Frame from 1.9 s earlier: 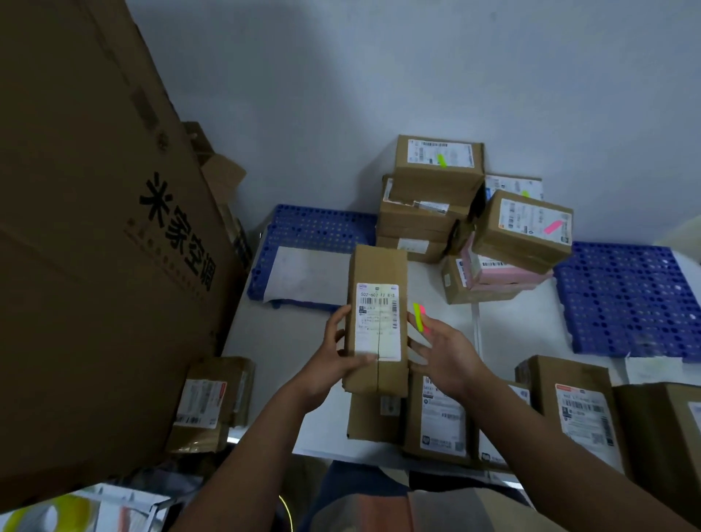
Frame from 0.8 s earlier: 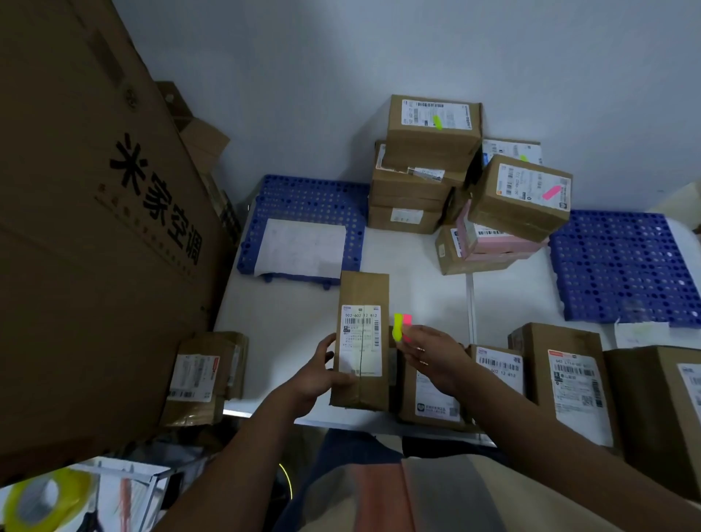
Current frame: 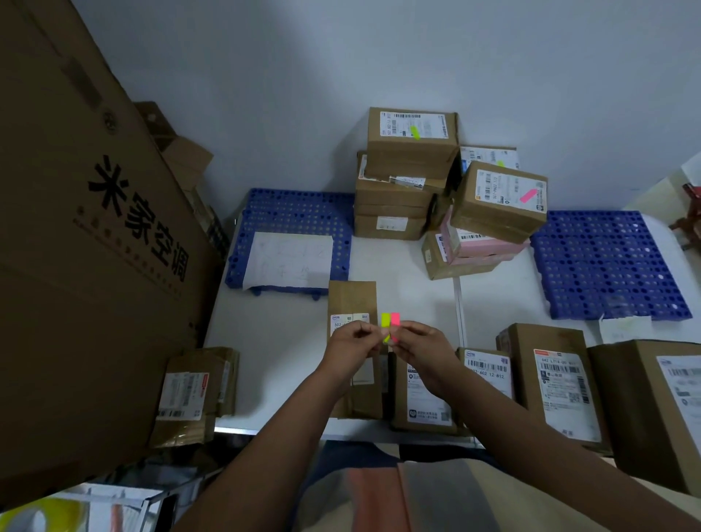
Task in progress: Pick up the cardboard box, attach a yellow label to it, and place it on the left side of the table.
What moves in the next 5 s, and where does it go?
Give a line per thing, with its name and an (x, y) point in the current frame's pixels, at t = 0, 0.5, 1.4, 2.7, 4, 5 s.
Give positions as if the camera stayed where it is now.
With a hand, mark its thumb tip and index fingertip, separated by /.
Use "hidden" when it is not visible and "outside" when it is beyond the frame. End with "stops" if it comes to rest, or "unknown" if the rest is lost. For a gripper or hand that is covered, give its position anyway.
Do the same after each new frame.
long narrow cardboard box: (354, 344) (354, 344) (354, 344) (364, 314) (410, 270) (410, 270)
small cardboard box with red-marked white label: (186, 397) (186, 397) (186, 397) (186, 397) (186, 397) (204, 371)
pad of yellow and pink sticky labels: (390, 326) (393, 326) (366, 359) (386, 296) (407, 294) (325, 317)
left hand: (384, 329)/(384, 335) (378, 326)/(382, 334) (339, 365)/(333, 371) (351, 310)/(340, 306) (319, 331)/(320, 322) (246, 368)/(218, 333)
right hand: (389, 331)/(386, 329) (390, 326)/(384, 325) (362, 356)/(357, 355) (385, 290)/(374, 291) (403, 289)/(401, 287) (319, 315)/(319, 316)

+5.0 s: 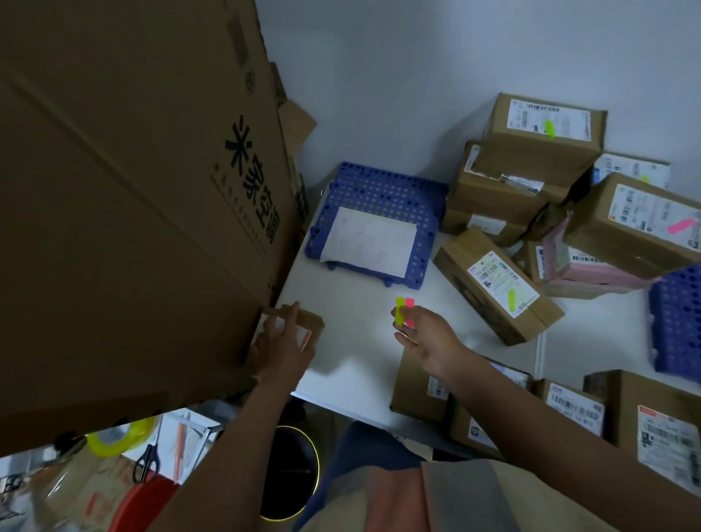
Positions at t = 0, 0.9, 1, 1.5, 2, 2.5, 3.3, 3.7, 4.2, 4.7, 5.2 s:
small cardboard box with red-marked white label: (280, 335) (463, 312) (469, 312) (498, 315) (497, 368) (506, 385) stops
pad of yellow and pink sticky labels: (404, 312) (512, 295) (523, 288) (568, 292) (584, 348) (531, 367) (524, 366) (523, 365) (531, 371) (523, 372) (547, 366)
left hand: (317, 341)/(297, 301) (431, 293)/(420, 284) (433, 295)/(422, 284) (454, 298)/(442, 284) (465, 355)/(445, 332) (454, 338)/(447, 324) (517, 366)/(510, 369) (508, 359)/(510, 366) (470, 362)/(463, 374) (467, 377)/(457, 373) (454, 341)/(418, 341)
right hand: (399, 309)/(396, 308) (506, 294)/(492, 291) (518, 284)/(500, 282) (572, 286)/(539, 280) (581, 345)/(570, 337) (530, 369)/(522, 364) (521, 362)/(512, 362) (523, 364)/(516, 362) (528, 371)/(520, 369) (524, 371)/(515, 369) (546, 366)/(538, 365)

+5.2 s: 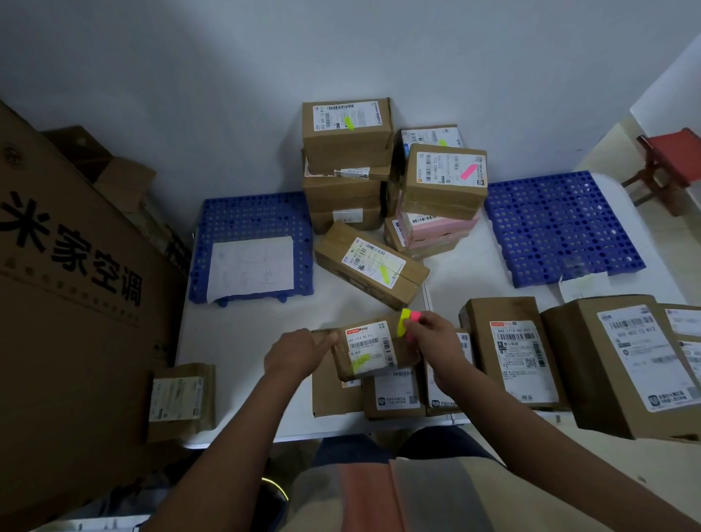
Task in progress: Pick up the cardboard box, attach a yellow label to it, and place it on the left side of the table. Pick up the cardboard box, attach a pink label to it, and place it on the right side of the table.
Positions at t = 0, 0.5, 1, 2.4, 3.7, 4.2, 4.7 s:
small cardboard box with red-marked white label: (372, 348) (342, 299) (355, 238) stops
small taped cardboard box with yellowish label: (181, 400) (181, 400) hidden (177, 395) (286, 321) (288, 314) (275, 292)
pad of yellow and pink sticky labels: (409, 320) (410, 292) (417, 273) (307, 333) (326, 307) (350, 311) (351, 290)
left hand: (335, 330)/(310, 343) (317, 314)/(323, 315) (336, 248)/(328, 244) (227, 398)/(192, 384) (303, 351)/(273, 328) (311, 339)/(264, 317) (287, 323)/(251, 289)
right hand: (408, 321)/(402, 323) (408, 294)/(401, 290) (416, 275)/(411, 269) (305, 332)/(301, 335) (321, 306)/(319, 308) (345, 308)/(346, 305) (344, 292)/(341, 289)

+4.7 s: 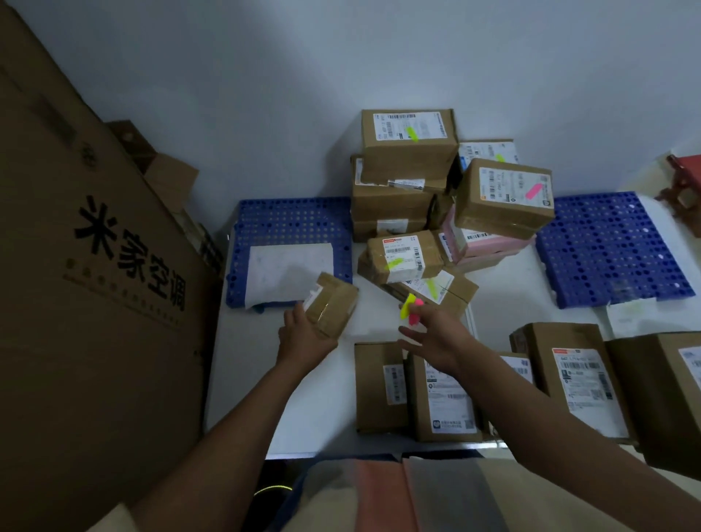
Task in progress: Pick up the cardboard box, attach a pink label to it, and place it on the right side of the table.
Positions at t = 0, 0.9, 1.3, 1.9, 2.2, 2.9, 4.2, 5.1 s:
small taped cardboard box with yellowish label: (330, 305) (389, 292) (392, 292) (405, 303) (432, 351) (445, 363) stops
pad of yellow and pink sticky labels: (412, 308) (441, 284) (446, 279) (459, 290) (498, 325) (446, 340) (426, 315) (404, 336)
left hand: (339, 338)/(300, 299) (363, 310)/(340, 273) (368, 316)/(342, 266) (377, 324)/(354, 276) (405, 362)/(389, 321) (409, 323)/(406, 314) (429, 310)/(436, 313) (407, 331)/(412, 334)
right hand: (405, 310)/(401, 306) (434, 286)/(417, 274) (444, 274)/(421, 270) (456, 284)/(438, 278) (492, 319)/(488, 319) (451, 340)/(443, 344) (439, 312)/(435, 322) (439, 375)/(454, 392)

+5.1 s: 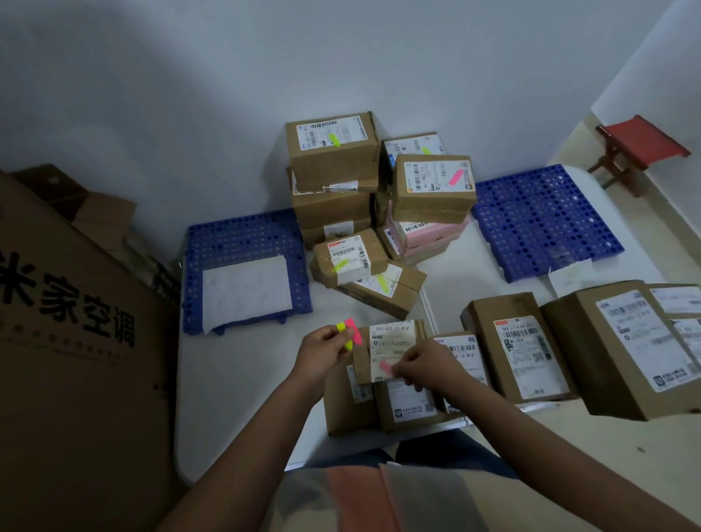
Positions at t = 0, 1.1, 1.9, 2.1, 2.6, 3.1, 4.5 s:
small taped cardboard box with yellowish label: (389, 350) (389, 352) (411, 215) (445, 154) (447, 146) stops
flat cardboard box with wraparound label: (349, 399) (349, 399) (349, 399) (349, 399) (349, 399) (349, 399) (340, 378)
pad of yellow and pink sticky labels: (349, 333) (330, 339) (342, 211) (349, 176) (337, 205) (361, 287) (368, 337)
left hand: (352, 328)/(357, 331) (336, 333)/(339, 334) (352, 207)/(354, 206) (358, 173)/(357, 170) (344, 200)/(345, 201) (363, 283)/(367, 282) (311, 374)/(346, 346)
right hand: (387, 366)/(402, 379) (421, 308)/(425, 321) (438, 216)/(452, 210) (468, 152)/(481, 161) (478, 131)/(495, 144) (377, 286)/(372, 296) (376, 343)/(371, 346)

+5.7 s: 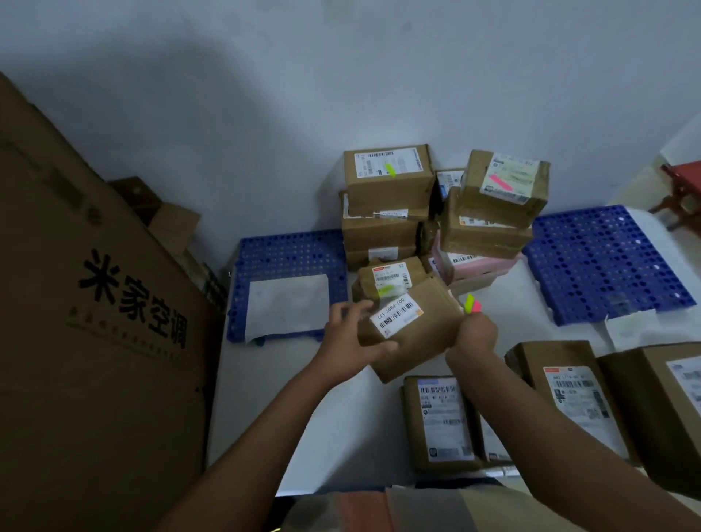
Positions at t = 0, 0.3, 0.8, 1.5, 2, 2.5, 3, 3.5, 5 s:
flat cardboard box with wraparound label: (412, 327) (427, 324) (440, 316) (396, 299) (417, 304) (418, 322) (420, 323) (419, 326) (396, 265)
pad of yellow and pink sticky labels: (472, 305) (493, 311) (495, 282) (456, 292) (443, 296) (456, 278) (457, 274) (457, 275) (424, 276)
left hand: (395, 343)/(369, 300) (388, 335)/(386, 317) (392, 309)/(400, 304) (384, 274)/(384, 275) (363, 273)/(366, 270) (370, 301)/(364, 295) (370, 309)/(365, 285) (368, 311)/(368, 298) (371, 273)/(351, 262)
right hand: (461, 314)/(453, 317) (480, 310)/(473, 307) (485, 300)/(480, 292) (455, 295)/(439, 297) (445, 304)/(432, 307) (459, 287)/(450, 288) (459, 284)/(449, 282) (460, 285)/(447, 283) (428, 282)/(421, 284)

